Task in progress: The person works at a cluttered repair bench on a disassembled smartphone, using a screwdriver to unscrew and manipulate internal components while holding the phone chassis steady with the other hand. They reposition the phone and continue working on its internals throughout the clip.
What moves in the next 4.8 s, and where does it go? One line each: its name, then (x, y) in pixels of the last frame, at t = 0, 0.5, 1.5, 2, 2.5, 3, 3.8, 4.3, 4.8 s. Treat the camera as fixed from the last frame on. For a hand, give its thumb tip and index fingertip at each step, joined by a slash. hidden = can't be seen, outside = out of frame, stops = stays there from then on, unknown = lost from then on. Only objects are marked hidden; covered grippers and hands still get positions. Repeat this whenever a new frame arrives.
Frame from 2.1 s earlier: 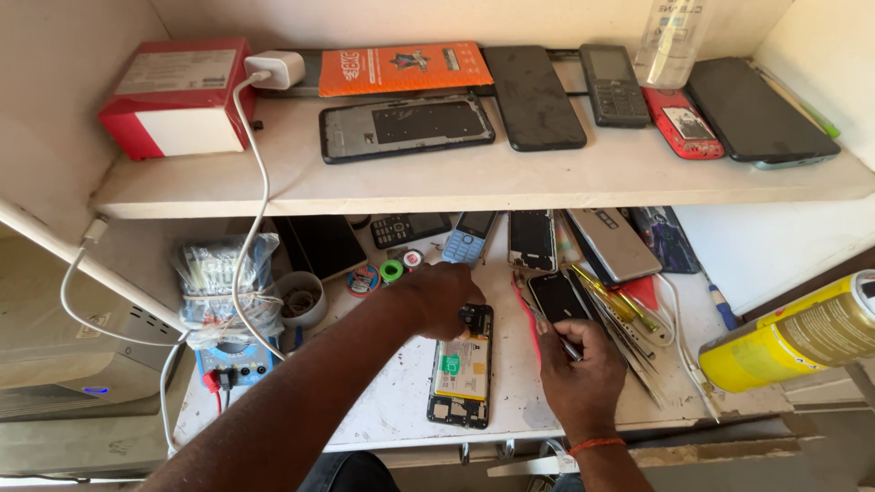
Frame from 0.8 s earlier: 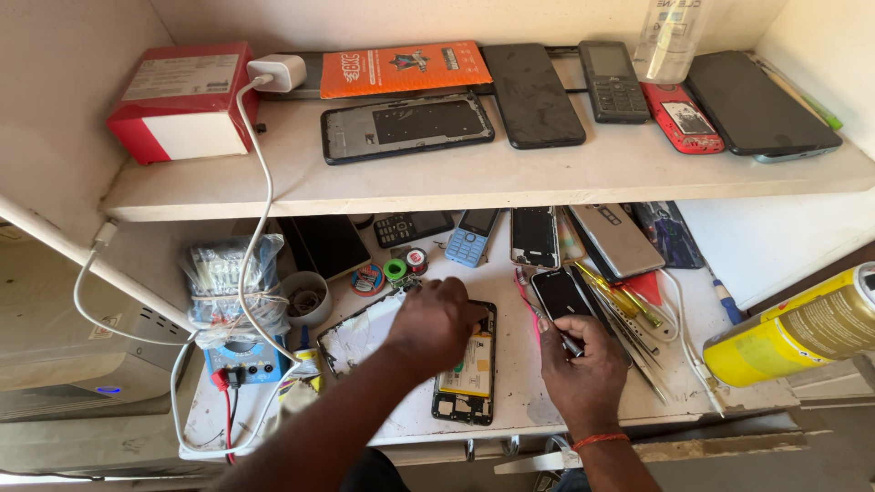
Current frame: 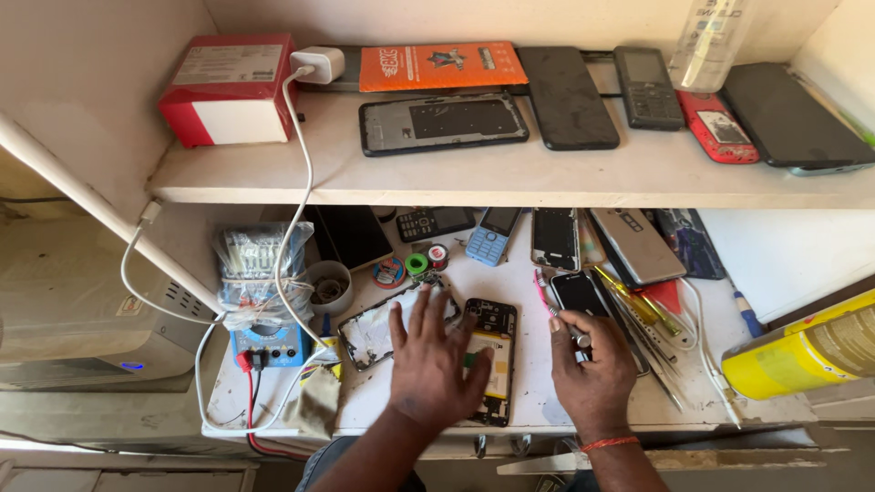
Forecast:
silver precision screwdriver: (566, 325) (507, 319) (578, 340) (595, 330) (587, 329) (586, 326) (553, 321) (547, 323) (544, 325)
left hand: (487, 349)/(468, 313) (475, 327)/(469, 319) (490, 395)/(488, 340) (504, 425)/(476, 343) stops
right hand: (556, 322)/(564, 314) (505, 347)/(494, 323) (557, 329)/(562, 302) (599, 323)/(605, 328) (589, 321)/(593, 325) (589, 321)/(596, 320) (556, 320)/(561, 317) (551, 323)/(556, 317) (547, 325)/(551, 319)

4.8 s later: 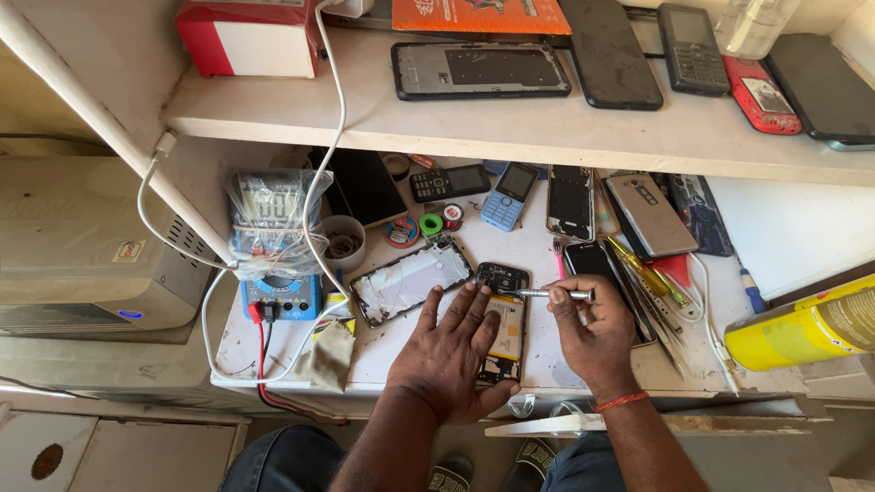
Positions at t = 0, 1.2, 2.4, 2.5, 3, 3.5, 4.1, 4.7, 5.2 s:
left hand: (513, 388)/(487, 310) (516, 388)/(490, 308) (517, 384)/(496, 294) stops

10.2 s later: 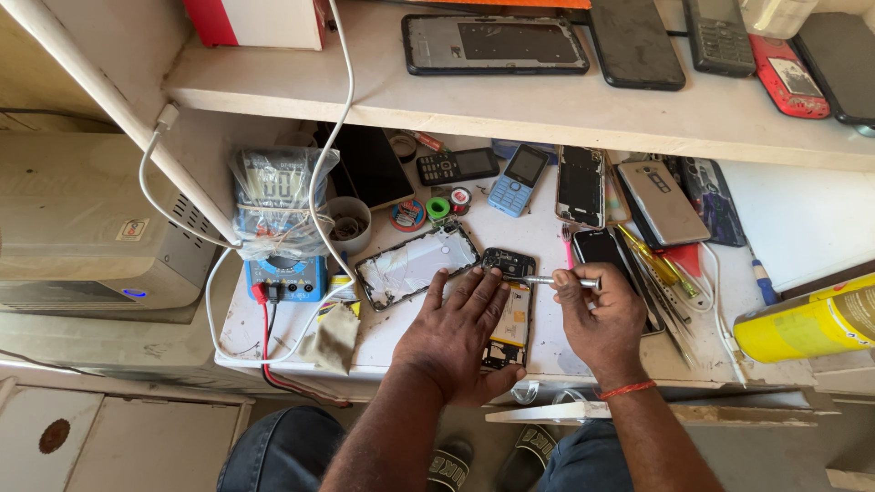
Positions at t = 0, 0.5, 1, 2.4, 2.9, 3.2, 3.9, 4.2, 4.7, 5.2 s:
silver precision screwdriver: (555, 282) (553, 282) (552, 281) (549, 286) (548, 286) (548, 287) (546, 286) (545, 285) (546, 267) (538, 261)
right hand: (557, 276)/(568, 278) (556, 277)/(567, 278) (552, 278)/(567, 276) (545, 286)/(555, 278) (545, 288)/(555, 281) (546, 289)/(556, 280) (544, 288)/(553, 280) (542, 285)/(552, 274) (534, 269)/(546, 239) (532, 262)/(535, 230)

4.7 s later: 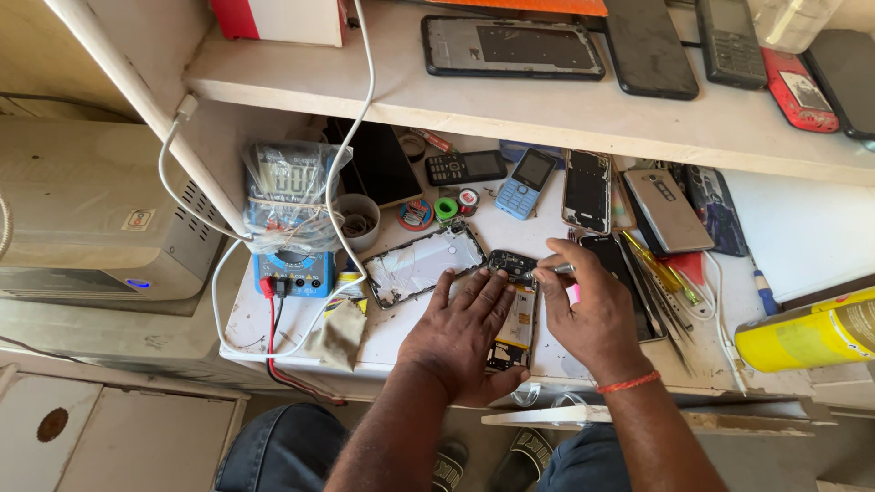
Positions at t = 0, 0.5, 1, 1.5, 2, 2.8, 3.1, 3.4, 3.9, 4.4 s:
right hand: (539, 272)/(552, 242) (538, 265)/(541, 233) (537, 260)/(553, 227) (561, 245)/(587, 215) (559, 247)/(584, 219) (559, 246)/(586, 218) (561, 246)/(586, 218) (560, 247)/(585, 217) (554, 247)/(581, 214) (553, 250)/(579, 217)

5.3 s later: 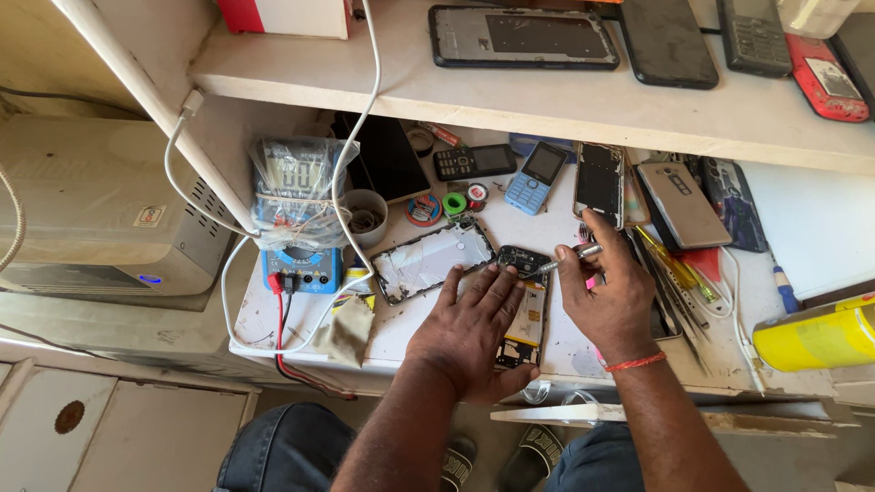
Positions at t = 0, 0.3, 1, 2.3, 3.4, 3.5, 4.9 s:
right hand: (561, 250)/(587, 210) (559, 249)/(584, 210) (554, 249)/(580, 208) (543, 254)/(562, 215) (530, 257)/(549, 235) stops

